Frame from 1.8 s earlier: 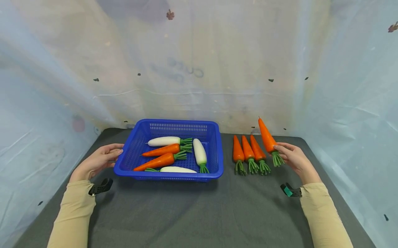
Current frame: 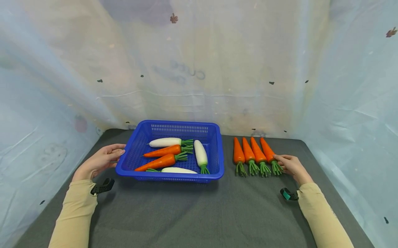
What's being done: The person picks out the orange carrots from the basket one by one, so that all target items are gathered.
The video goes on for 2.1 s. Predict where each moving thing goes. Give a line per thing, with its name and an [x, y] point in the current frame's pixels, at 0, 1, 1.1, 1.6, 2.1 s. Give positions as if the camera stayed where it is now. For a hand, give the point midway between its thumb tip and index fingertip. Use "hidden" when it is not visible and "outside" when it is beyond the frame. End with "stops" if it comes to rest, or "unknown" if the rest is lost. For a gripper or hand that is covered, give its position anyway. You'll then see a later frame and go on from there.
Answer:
right hand: [274, 157] [272, 134] [267, 129] [234, 118] unknown

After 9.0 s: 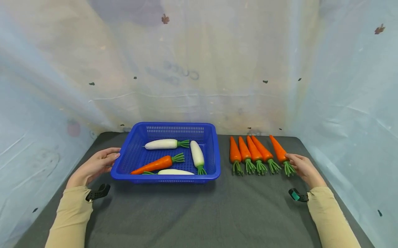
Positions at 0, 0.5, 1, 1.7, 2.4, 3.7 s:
right hand: [285, 154] [282, 154] [280, 152] [278, 153] [282, 138] [193, 124]

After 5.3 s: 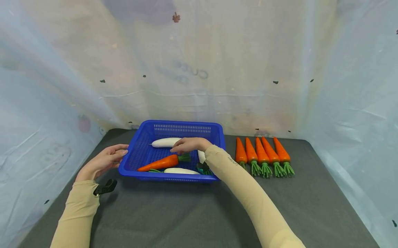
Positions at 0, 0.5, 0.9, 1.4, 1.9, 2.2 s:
right hand: [168, 151] [167, 157] [169, 161] [170, 162] [168, 161] [171, 159]

